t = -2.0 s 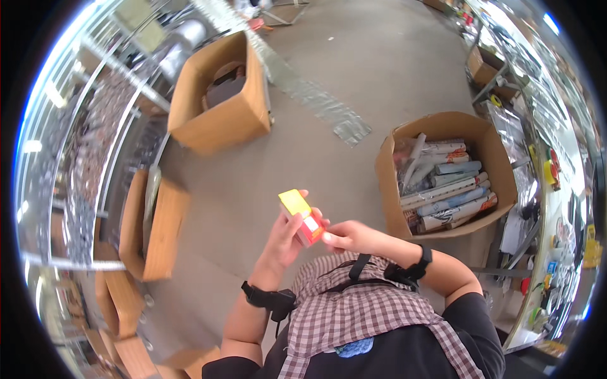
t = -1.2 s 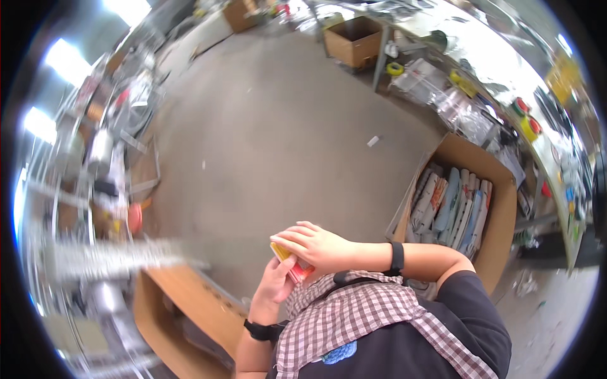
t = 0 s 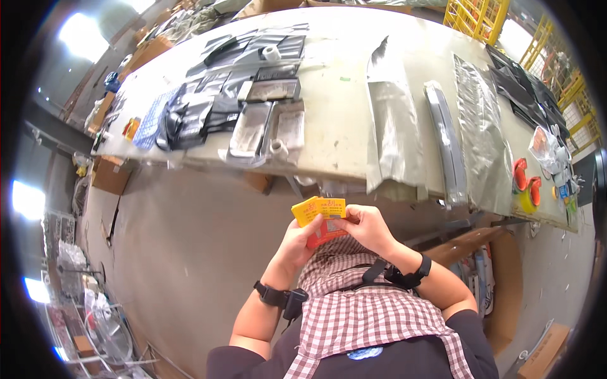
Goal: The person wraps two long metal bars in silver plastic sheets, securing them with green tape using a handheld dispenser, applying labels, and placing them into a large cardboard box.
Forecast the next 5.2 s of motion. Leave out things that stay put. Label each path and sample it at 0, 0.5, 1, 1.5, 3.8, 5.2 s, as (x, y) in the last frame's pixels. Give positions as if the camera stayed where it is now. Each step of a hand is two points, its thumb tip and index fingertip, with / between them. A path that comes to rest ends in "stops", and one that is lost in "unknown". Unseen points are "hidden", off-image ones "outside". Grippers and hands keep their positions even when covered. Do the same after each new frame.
stack of yellow and red cards: (318, 220) (253, 104) (271, 100) (299, 94) stops
single yellow and red card: hidden (358, 154) (403, 230) (377, 205) hidden hidden
silver plastic sleeve: (394, 128) (394, 128) (394, 128) (377, 119) (365, 100) (376, 150)
orange dispenser with green tape: (520, 175) (520, 175) (520, 175) (520, 175) (520, 175) (482, 212)
left hand: (319, 216)/(324, 207) (251, 125)/(254, 118) (283, 127)/(283, 112) (363, 159)/(380, 151) (374, 141)/(389, 145) (416, 204)/(442, 200)
right hand: (337, 221)/(338, 218) (362, 155)/(363, 152) (407, 226)/(410, 229) (384, 193)/(378, 191) (411, 156)/(420, 147) (479, 211)/(471, 212)

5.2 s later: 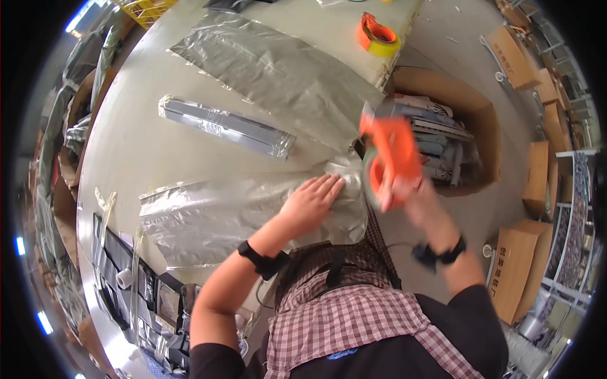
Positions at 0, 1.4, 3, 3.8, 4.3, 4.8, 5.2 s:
silver plastic sleeve: (249, 213) (253, 211) (255, 190) (257, 191) (257, 197) (266, 189) (247, 187)
orange dispenser with green tape: (391, 159) (333, 253) (368, 231) (391, 232) (346, 94) (340, 90) (340, 90)
left hand: (330, 207)/(341, 175) (307, 213)/(316, 176) (320, 194)/(329, 156) (328, 191)/(333, 152) (367, 187)/(377, 172) (227, 200)/(201, 183) (291, 240)/(282, 242)
right hand: (392, 175)/(384, 178) (353, 256)/(325, 256) (373, 232)/(364, 244) (385, 217)/(395, 223) (335, 111)/(347, 101) (388, 134)/(373, 144) (209, 125)/(197, 95)

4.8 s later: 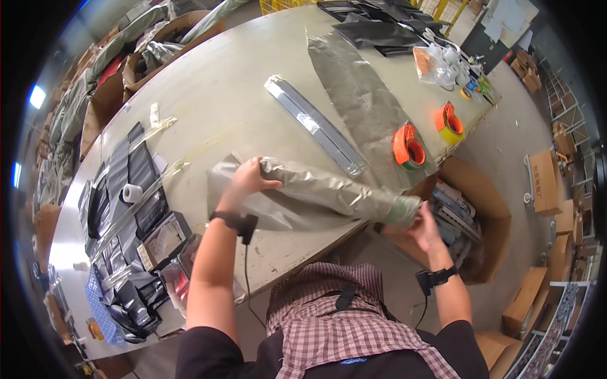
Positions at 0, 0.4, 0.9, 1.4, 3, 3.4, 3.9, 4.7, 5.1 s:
silver plastic sleeve: (318, 194) (316, 176) (294, 224) (293, 226) (279, 206) (300, 210) (308, 213) (308, 216) (304, 213)
orange dispenser with yellow tape: (449, 123) (449, 123) (449, 123) (449, 123) (449, 123) (449, 123) (456, 142) (340, 251) (329, 275)
left hand: (279, 185)/(261, 160) (313, 248)/(302, 247) (310, 275)/(283, 265) (285, 267)/(291, 251) (308, 238)/(317, 227) (337, 238)/(349, 224) (345, 235)/(360, 217) (348, 213)/(340, 218) (347, 200)/(345, 195)
right hand: (430, 195)/(414, 200) (335, 113)/(331, 88) (356, 243)/(354, 240) (343, 217)/(319, 218) (322, 246)/(324, 221) (431, 141)/(432, 149) (450, 144)/(447, 149) (315, 276)/(321, 265) (313, 291)/(315, 278)

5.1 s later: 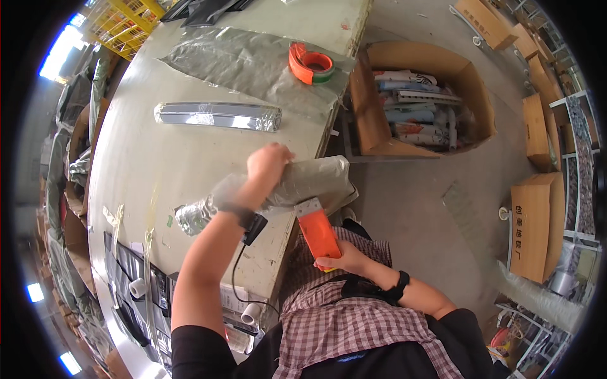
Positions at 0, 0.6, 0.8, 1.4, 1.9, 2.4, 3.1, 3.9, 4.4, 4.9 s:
silver plastic sleeve: (268, 192) (285, 211) (263, 181) (278, 194) (283, 186) (273, 173) (273, 178) (225, 190) stops
orange dispenser with yellow tape: (319, 235) (349, 188) (361, 179) (382, 181) (362, 229) (379, 228) (413, 108) (312, 41) stops
white printed shipping label: hidden hidden hidden hidden hidden hidden hidden (224, 295) (231, 290) (214, 236)
left hand: (290, 153)/(286, 151) (315, 239)/(323, 207) (304, 191)/(300, 157) (309, 227)/(318, 193) (311, 209)/(311, 178) (313, 178)/(297, 153) (357, 157)/(366, 138) (252, 265)/(240, 268) (235, 284)/(237, 290) (236, 239)/(227, 234)
right hand: (318, 259)/(315, 244) (375, 165)/(343, 175) (411, 158)/(348, 171) (434, 166)/(384, 169) (384, 177)/(348, 193) (414, 220)/(371, 227) (418, 102)/(405, 111) (291, 87)/(277, 82) (260, 211)/(256, 215) (233, 226)/(232, 226)

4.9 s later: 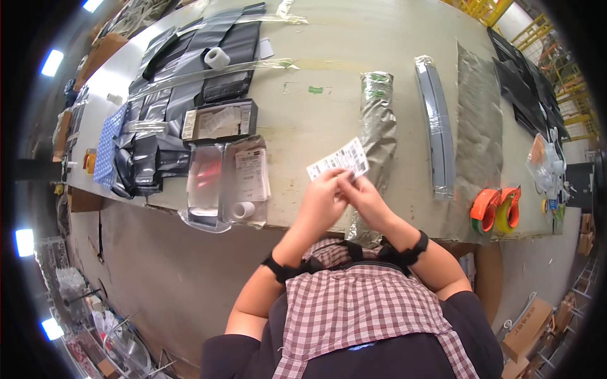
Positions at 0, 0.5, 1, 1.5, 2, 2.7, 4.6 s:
long grey metal bar bundle: (436, 125) (436, 125) (436, 125) (436, 125) (436, 125) (436, 125) (456, 243)
white printed shipping label: (338, 162) (357, 161) (355, 161) (353, 171) (387, 191) (380, 154) hidden
white label backing paper: hidden hidden hidden hidden (331, 218) hidden (515, 104)
left hand: (335, 182)/(338, 171) (340, 196)/(340, 195) (345, 197)/(344, 196) (349, 196)/(347, 198) (298, 228)/(297, 227) (342, 193)/(348, 164) (446, 143)/(434, 136)
right hand: (347, 176)/(340, 168) (364, 155)/(362, 151) (360, 156)/(361, 150) (354, 200)/(354, 190) (412, 170)/(404, 171) (359, 156)/(358, 136) (424, 289)/(450, 262)

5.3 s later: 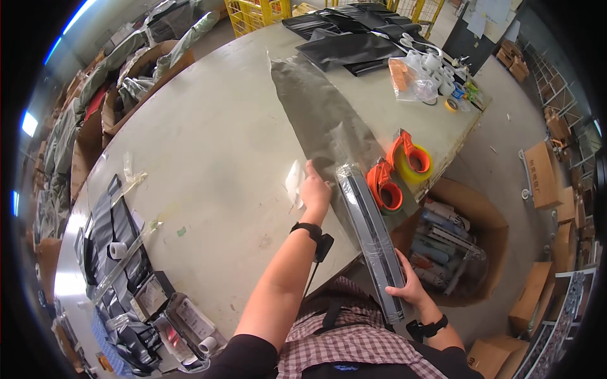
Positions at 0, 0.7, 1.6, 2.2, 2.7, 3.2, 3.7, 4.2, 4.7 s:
silver plastic sleeve: (322, 128) (261, 165) (244, 195) (247, 194) (245, 198) (231, 181) (230, 205) (224, 217) (230, 217)
long grey metal bar bundle: (371, 242) (368, 229) (336, 260) (342, 272) (340, 280) (277, 272) (289, 288) hidden hidden
left hand: (328, 181)/(308, 164) (228, 211)/(231, 197) (266, 266)/(263, 249) (272, 267)/(265, 266) (268, 261)/(267, 256) (239, 256)/(234, 246) (255, 287)/(245, 279) (260, 296)/(259, 290) (256, 285)/(260, 284)
right hand: (387, 289)/(395, 249) (386, 275)/(394, 235) (365, 294)/(354, 268) (388, 316)/(376, 281) (386, 314)/(375, 284) (291, 287)/(294, 267) (295, 229)/(296, 219) (295, 261)/(285, 252) (329, 263)/(324, 256)

